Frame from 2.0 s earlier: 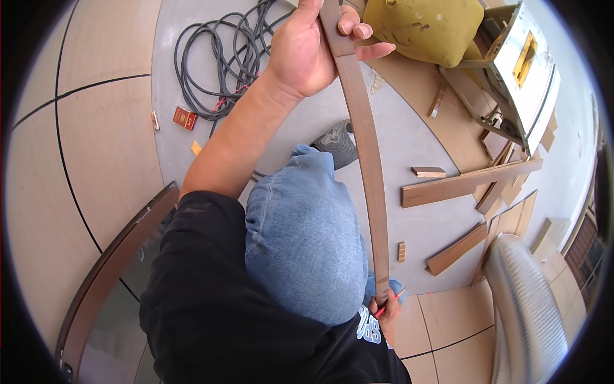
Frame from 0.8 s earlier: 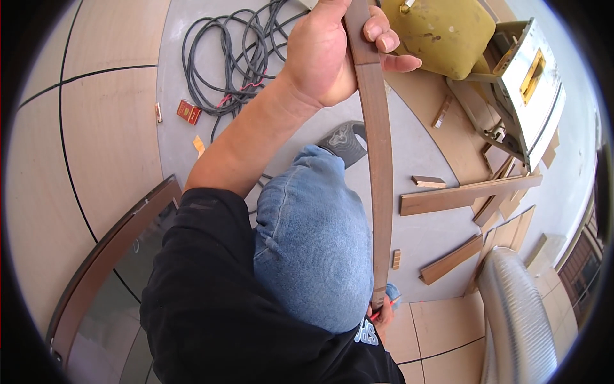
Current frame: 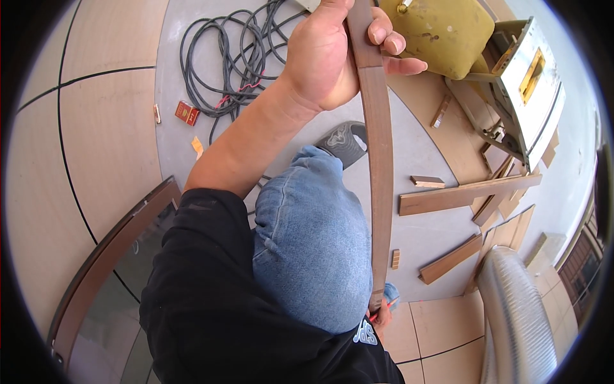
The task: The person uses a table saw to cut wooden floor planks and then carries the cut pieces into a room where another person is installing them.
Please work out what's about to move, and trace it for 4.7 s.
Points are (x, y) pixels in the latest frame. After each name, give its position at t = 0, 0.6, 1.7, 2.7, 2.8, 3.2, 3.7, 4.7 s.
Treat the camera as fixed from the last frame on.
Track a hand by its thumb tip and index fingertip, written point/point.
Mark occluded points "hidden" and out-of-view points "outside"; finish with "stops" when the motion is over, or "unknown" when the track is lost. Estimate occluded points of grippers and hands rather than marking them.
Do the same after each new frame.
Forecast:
long brown wooden plank strip: (382, 187) (389, 185) (471, 154) (469, 133) (470, 133) (471, 136) (467, 142) (455, 158)
short brown wooden strip: (363, 31) (375, 32) (263, 28) stops
red pencil: (382, 310) (387, 308) (440, 231) (454, 172) (454, 173) (448, 182) (434, 197) (409, 220)
left hand: outside/(373, 18) outside/(382, 25) (305, 50)/(298, 27) (511, 86)/(515, 67) (514, 88)/(516, 68) (513, 88)/(517, 67) (510, 93)/(514, 70) (498, 112)/(505, 87)
right hand: (366, 305)/(380, 296) (368, 304)/(382, 295) (432, 210)/(450, 197) (459, 153)/(470, 142) (460, 155)/(471, 144) (454, 164)/(465, 151) (439, 179)/(454, 165) (410, 204)/(429, 187)

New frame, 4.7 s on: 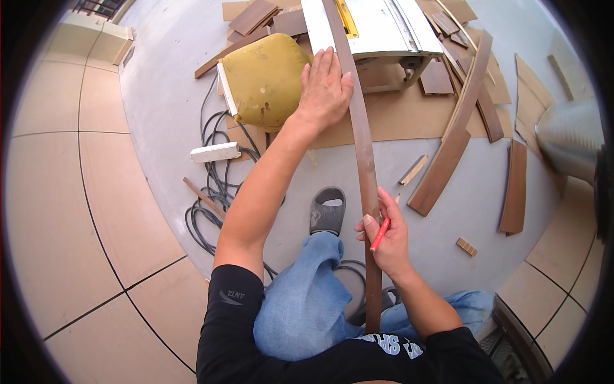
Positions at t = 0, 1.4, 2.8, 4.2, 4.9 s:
long brown wooden plank strip: (364, 149) (362, 160) (363, 170) (383, 105) (329, 235)
red pencil: (384, 228) (380, 235) (379, 252) (473, 236) (484, 289)
left hand: (349, 76)/(333, 53) (349, 83)/(334, 59) (351, 97)/(336, 71) (239, 232)/(232, 238) (214, 191)/(226, 189)
right hand: (366, 218)/(377, 188) (364, 225)/(374, 196) (362, 241)/(375, 212) (453, 229)/(463, 204) (469, 291)/(473, 268)

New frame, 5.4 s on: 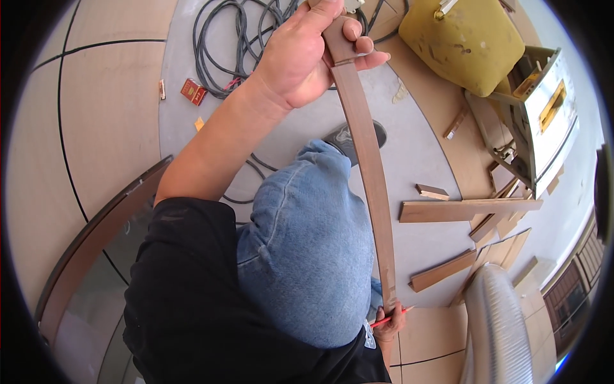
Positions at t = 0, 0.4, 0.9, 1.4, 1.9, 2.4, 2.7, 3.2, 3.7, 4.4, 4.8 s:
short brown wooden strip: (334, 29) (342, 30) (337, 20) (335, 18) (336, 18) (346, 21) (342, 21) (311, 20) (326, 21) (343, 20) (340, 15)
left hand: outside/(341, 21) outside/(354, 15) outside/(352, 12) outside/(352, 13) outside/(354, 18) outside outside outside outside/(317, 2) outside/(341, 1) outside

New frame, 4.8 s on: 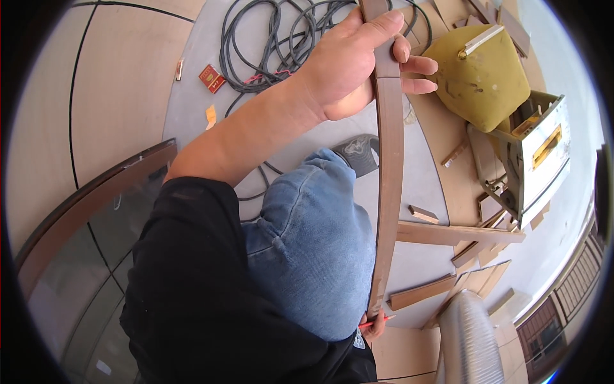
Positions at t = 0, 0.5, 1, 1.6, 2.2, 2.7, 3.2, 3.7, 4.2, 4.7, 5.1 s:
long brown wooden plank strip: (390, 197) (405, 235) (418, 246) (493, 264) (596, 154) (562, 107) (545, 106) (546, 113) (544, 115) (541, 119) (542, 121)
short brown wooden strip: (380, 36) (310, 37) (351, 4) stops
red pencil: (374, 322) (399, 312) (422, 287) (519, 302) (411, 317) (469, 290) (534, 208) stops
left hand: (383, 12)/(398, 27) (318, 68)/(308, 74) (381, 132)/(396, 110) (396, 202)/(376, 186) (583, 154)/(572, 156) (558, 106)/(553, 97) (555, 112)/(551, 112) (565, 112)/(564, 108) (564, 114)/(564, 107) stops
right hand: (364, 310)/(380, 305) (398, 299)/(416, 293) (422, 275)/(432, 271) (520, 283)/(532, 289) (415, 302)/(429, 305) (470, 273)/(485, 275) (538, 194)/(540, 202) stops

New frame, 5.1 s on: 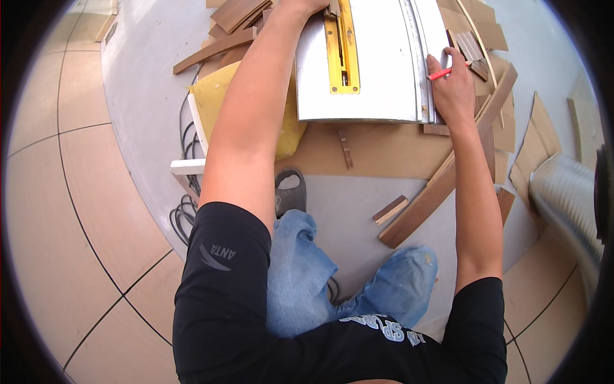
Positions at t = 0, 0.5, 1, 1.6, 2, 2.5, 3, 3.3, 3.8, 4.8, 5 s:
long brown wooden plank strip: (334, 9) (336, 2) (334, 11) (333, 14) (331, 18) (330, 21) (332, 22) (329, 20) (328, 26) (331, 51) (336, 58)
red pencil: (448, 71) hidden hidden hidden hidden outside (351, 89) (341, 92) (337, 101) (340, 161) (345, 173)
left hand: outside outside outside outside (321, 7)/outside (320, 21)/(319, 10) (325, 36)/(324, 18) (325, 41)/(323, 17) (323, 31)/(316, 9) (324, 49)/(319, 26) (325, 60)/(321, 34)
right hand: (428, 57)/(446, 50) outside outside outside outside outside (330, 91)/(355, 88) (331, 93)/(347, 95) (343, 102)/(346, 105) (333, 151)/(348, 164) (334, 166)/(351, 178)

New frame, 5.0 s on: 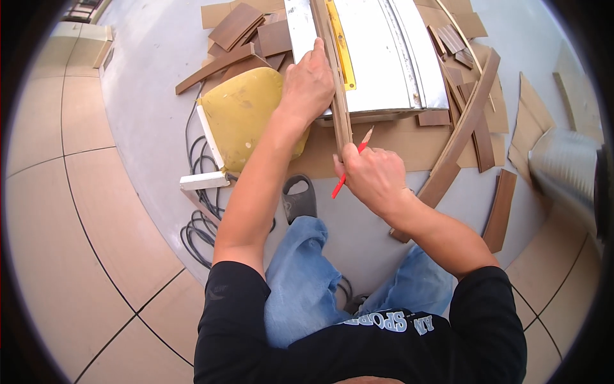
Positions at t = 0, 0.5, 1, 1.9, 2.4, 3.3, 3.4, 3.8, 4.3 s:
long brown wooden plank strip: (332, 60) (330, 59) (335, 74) (337, 90) (338, 101) (338, 114) (341, 116) (341, 125) (344, 147)
red pencil: (352, 163) (357, 138) (365, 172) (361, 154) (362, 194) (358, 191) (359, 191) (356, 207) (361, 243)
right hand: (341, 158)/(359, 167) (335, 120)/(328, 135) (339, 155)/(335, 168) (336, 143)/(333, 150) (337, 181)/(337, 187) (336, 184)/(338, 187) (338, 181)/(341, 187) (338, 198)/(343, 204) (345, 233)/(347, 235)

